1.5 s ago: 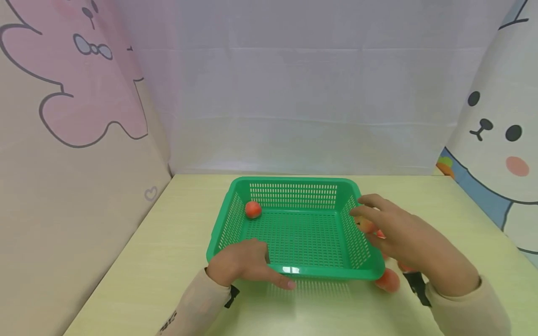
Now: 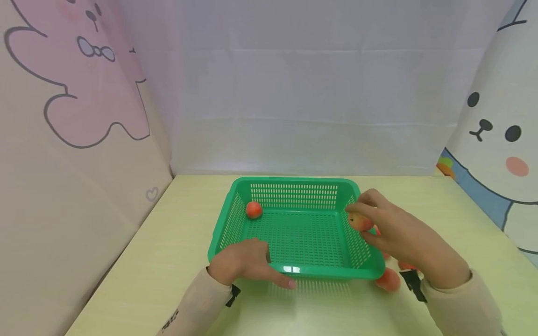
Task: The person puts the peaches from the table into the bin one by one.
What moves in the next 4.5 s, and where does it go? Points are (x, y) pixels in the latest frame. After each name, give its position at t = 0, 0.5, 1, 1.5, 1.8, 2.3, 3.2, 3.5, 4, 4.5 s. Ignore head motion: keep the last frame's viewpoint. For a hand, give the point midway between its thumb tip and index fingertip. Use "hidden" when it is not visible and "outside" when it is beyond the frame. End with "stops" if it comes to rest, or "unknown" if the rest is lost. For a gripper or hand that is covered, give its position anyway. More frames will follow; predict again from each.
red and yellow peach: (361, 220) (358, 220) (350, 221) (313, 196) (285, 189) (266, 195) (274, 205) (273, 209) (271, 210) (268, 212)
right hand: (354, 224) (351, 223) (343, 222) (309, 201) (282, 191) (262, 196) (268, 207) (268, 210) stops

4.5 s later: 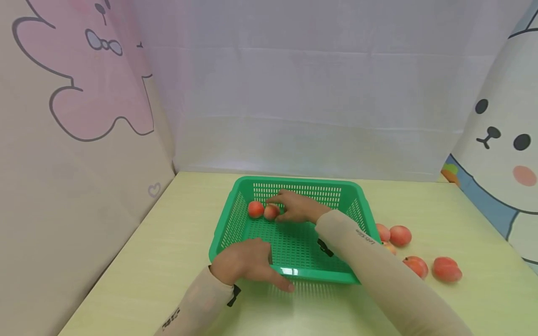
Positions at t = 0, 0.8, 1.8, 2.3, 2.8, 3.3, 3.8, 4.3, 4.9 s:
right hand: (270, 212) (268, 206) (320, 197) (422, 184) (444, 177) (421, 185) (405, 200) (398, 220) (397, 225)

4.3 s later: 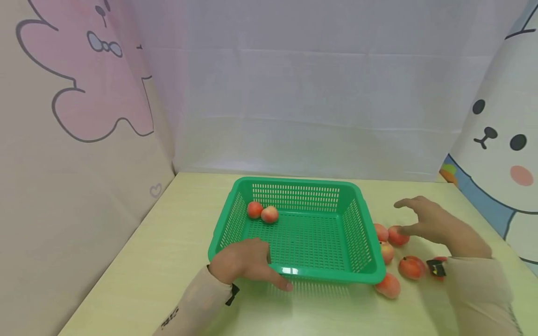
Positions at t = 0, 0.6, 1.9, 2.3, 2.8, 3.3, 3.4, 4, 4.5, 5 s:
pinkish red peach: (398, 235) (398, 235) (398, 237) (399, 235) (400, 226) (400, 223) (401, 222) (400, 220) (402, 217) (403, 211)
right hand: (396, 219) (395, 225) (393, 239) (394, 237) (395, 232) (394, 228) (394, 227) (395, 224) (395, 222) (395, 216)

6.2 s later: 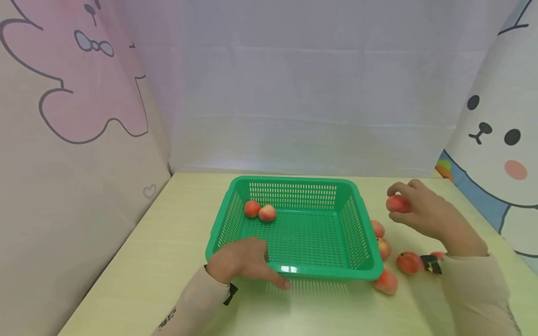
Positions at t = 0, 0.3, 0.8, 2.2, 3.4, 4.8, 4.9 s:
pinkish red peach: (398, 203) (392, 203) (385, 205) (375, 203) (366, 202) (289, 174) (285, 175)
right hand: (388, 207) (381, 206) (374, 207) (363, 206) (359, 205) (286, 176) (282, 178)

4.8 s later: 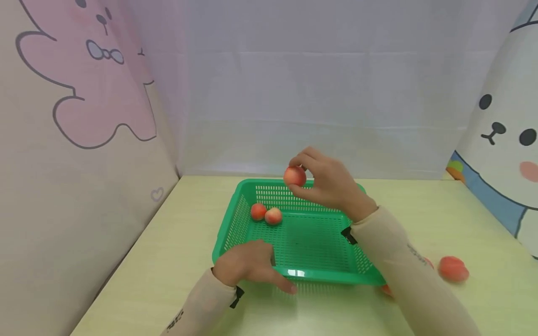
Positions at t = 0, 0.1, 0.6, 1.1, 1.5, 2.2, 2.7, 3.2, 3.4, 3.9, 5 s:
pinkish red peach: (294, 176) (291, 178) (286, 198) (291, 203) (292, 203) (292, 207) (293, 212) (293, 214) (293, 215) (294, 217) (294, 220)
left hand: (282, 284) (282, 284) (270, 279) stops
right hand: (291, 179) (287, 181) (281, 199) (286, 204) (287, 204) (287, 207) (286, 211) (289, 216) (289, 218) stops

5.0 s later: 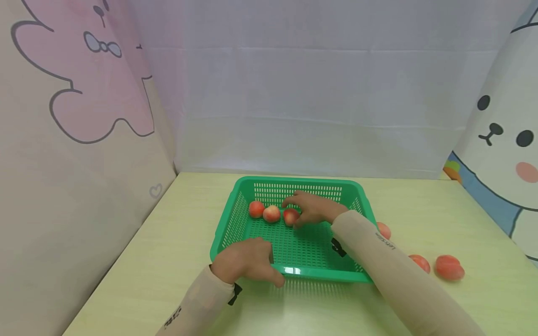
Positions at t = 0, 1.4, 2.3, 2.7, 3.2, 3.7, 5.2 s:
left hand: (267, 276) (269, 276) (268, 276) (271, 279) (267, 196) (248, 180) (251, 216)
right hand: (287, 218) (354, 192) (399, 191) (404, 190) (400, 190) (407, 189) unknown

